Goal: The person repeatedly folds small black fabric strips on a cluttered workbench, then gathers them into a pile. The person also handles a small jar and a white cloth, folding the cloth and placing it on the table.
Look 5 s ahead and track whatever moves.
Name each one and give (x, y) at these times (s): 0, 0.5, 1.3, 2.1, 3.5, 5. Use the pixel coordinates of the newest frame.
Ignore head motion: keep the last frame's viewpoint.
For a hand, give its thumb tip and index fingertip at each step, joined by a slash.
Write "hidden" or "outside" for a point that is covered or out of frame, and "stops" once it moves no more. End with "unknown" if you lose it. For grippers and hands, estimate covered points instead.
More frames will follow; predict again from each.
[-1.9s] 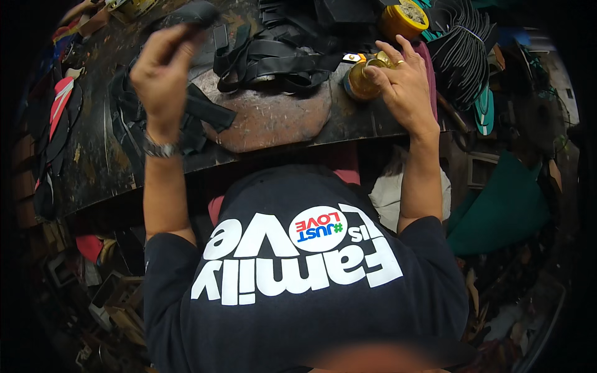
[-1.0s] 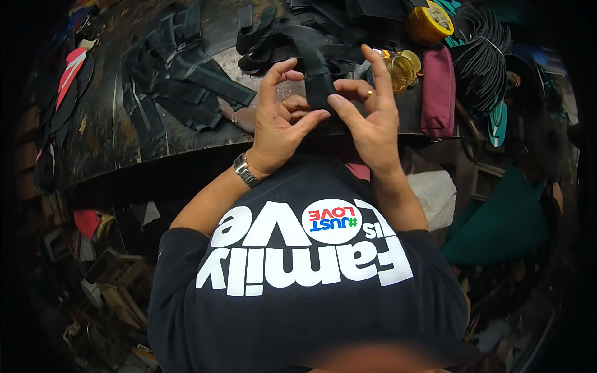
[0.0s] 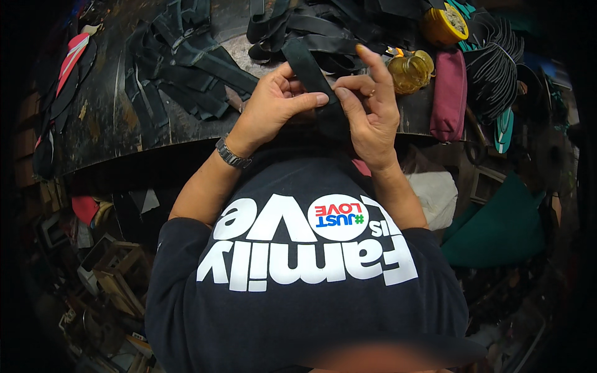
black fabric strip: (319, 89) (314, 86) (310, 83) (303, 81) (318, 72) (312, 79)
left hand: (324, 97)/(322, 72) (318, 93)/(310, 60) (303, 81)/(303, 60) (290, 68)/(293, 50) (320, 64)/(332, 45) (326, 100)/(313, 52)
right hand: (342, 91)/(361, 50) (334, 104)/(339, 89) (335, 107)/(320, 96) (330, 122)/(378, 52) (401, 104)/(434, 64) (342, 104)/(344, 89)

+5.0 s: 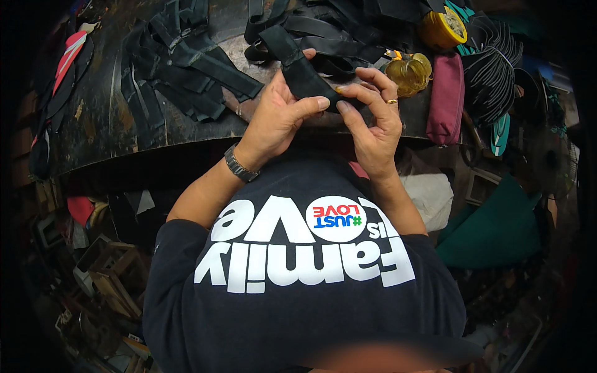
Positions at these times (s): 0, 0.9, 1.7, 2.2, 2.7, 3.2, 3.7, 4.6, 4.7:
black fabric strip: (310, 82) (301, 72) hidden hidden hidden hidden hidden hidden hidden
black fabric strip: (256, 10) (256, 10) (256, 10) (256, 10) (252, 12) (314, 57) (334, 81) (304, 94) (309, 91)
left hand: (324, 103)/(311, 55) (314, 94)/(305, 55) (153, 49)/(121, 30) (268, 56)/(264, 39) (250, 30)/(254, 15) (294, 56)/(308, 48) (316, 83)/(311, 71) (303, 90)/(306, 83) (303, 90)/(307, 84)
right hand: (340, 107)/(341, 92) (351, 112)/(333, 92) (449, 98)/(430, 80) (407, 69)/(407, 70) (430, 112)/(426, 88) (346, 76)/(401, 26) (359, 90)/(367, 25) (326, 102)/(345, 39) (327, 102)/(347, 38)

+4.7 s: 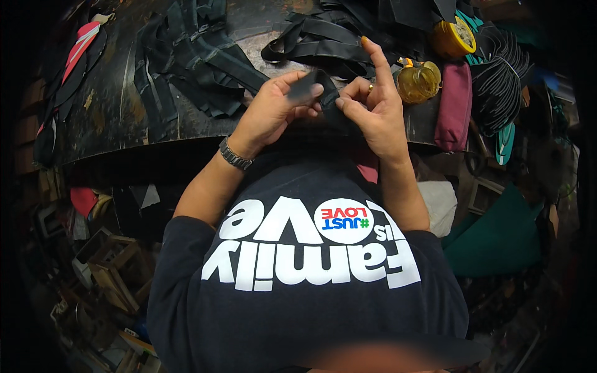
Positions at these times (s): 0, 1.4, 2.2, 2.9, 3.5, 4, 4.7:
black fabric strip: (325, 93) (313, 88) (312, 87) (318, 80) (318, 84) (316, 83) (311, 80)
left hand: (318, 92)/(322, 86) (322, 101)/(313, 62) (310, 91)/(313, 67) (291, 66)/(308, 56) (325, 105)/(321, 68) (326, 107)/(312, 65) (324, 101)/(312, 63)
right hand: (341, 104)/(363, 44) (348, 100)/(365, 68) (329, 109)/(329, 92) (347, 113)/(366, 62) (340, 117)/(368, 66) (341, 102)/(372, 61) (342, 108)/(342, 91)

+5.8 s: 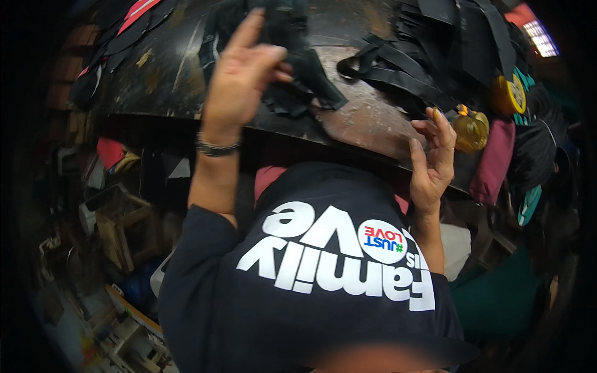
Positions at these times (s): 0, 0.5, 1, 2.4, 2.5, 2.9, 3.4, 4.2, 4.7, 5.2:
black fabric strip: hidden (398, 81) (429, 86) (407, 115) (409, 119) (426, 142) (386, 126) (391, 140) (384, 136) (384, 132)
left hand: (273, 54)/(262, 18) (335, 76)/(344, 57) (393, 132)/(402, 122) (406, 113)/(415, 97) (408, 116)/(418, 95) (418, 141)/(425, 128) (383, 119)/(389, 109) (391, 141)/(393, 118) (389, 137)/(392, 107) (388, 132)/(389, 101)
right hand: (413, 143)/(433, 112) (428, 104)/(441, 63) (442, 99)/(481, 79) (488, 139)/(492, 128) (484, 147)/(488, 136) (434, 156)/(471, 111) (409, 159)/(447, 114) (401, 138)/(437, 101) (419, 139)/(448, 113) (397, 150)/(405, 129)

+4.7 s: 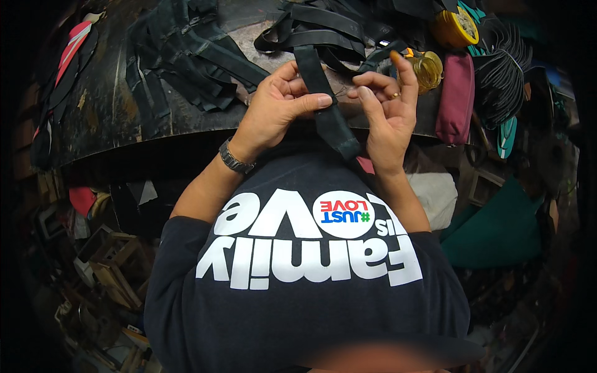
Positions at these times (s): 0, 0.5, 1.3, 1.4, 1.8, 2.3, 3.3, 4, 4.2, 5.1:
black fabric strip: (323, 101) (321, 96) (317, 88) (314, 83) (308, 93) (304, 90) (297, 78) (222, 76) stops
black fabric strip: hidden hidden hidden hidden hidden hidden hidden hidden (340, 26) (342, 79)
left hand: (326, 99)/(323, 67) (323, 95)/(319, 63) (300, 77)/(311, 55) (293, 71)/(306, 51) (303, 77)/(327, 73) (329, 110)/(327, 70) (316, 99)/(304, 52) (170, 17)/(147, 5) (302, 65)/(314, 54) (351, 80)/(357, 68)
right hand: (360, 93)/(387, 57) (339, 111)/(342, 86) (341, 125)/(353, 69) (351, 124)/(374, 56) (349, 117)/(364, 63) (350, 117)/(375, 64) (343, 117)/(331, 98) (346, 33)/outside (356, 33)/outside (371, 101)/(408, 52)

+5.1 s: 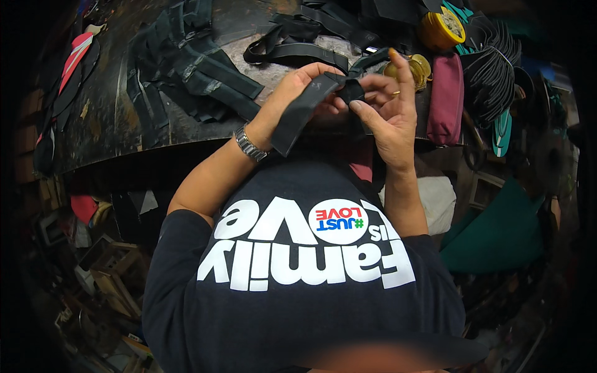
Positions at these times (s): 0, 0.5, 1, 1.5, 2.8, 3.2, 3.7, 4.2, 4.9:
black fabric strip: (328, 86) (332, 104) (325, 86) (326, 95) (318, 86) (320, 88) (311, 80) (307, 82) (302, 81)
left hand: (336, 87)/(343, 75) (316, 97)/(319, 83) (319, 100)/(317, 89) (324, 106)/(322, 69) (312, 93)/(309, 66) (302, 85)/(302, 62) (324, 109)/(326, 90) (323, 109)/(320, 75) (314, 99)/(316, 74)
right hand: (357, 106)/(392, 55) (338, 128)/(357, 64) (334, 104)/(361, 57) (339, 99)/(363, 59) (334, 104)/(331, 87) (345, 120)/(362, 67) (344, 115)/(373, 63) (339, 115)/(352, 87) (335, 116)/(335, 97)

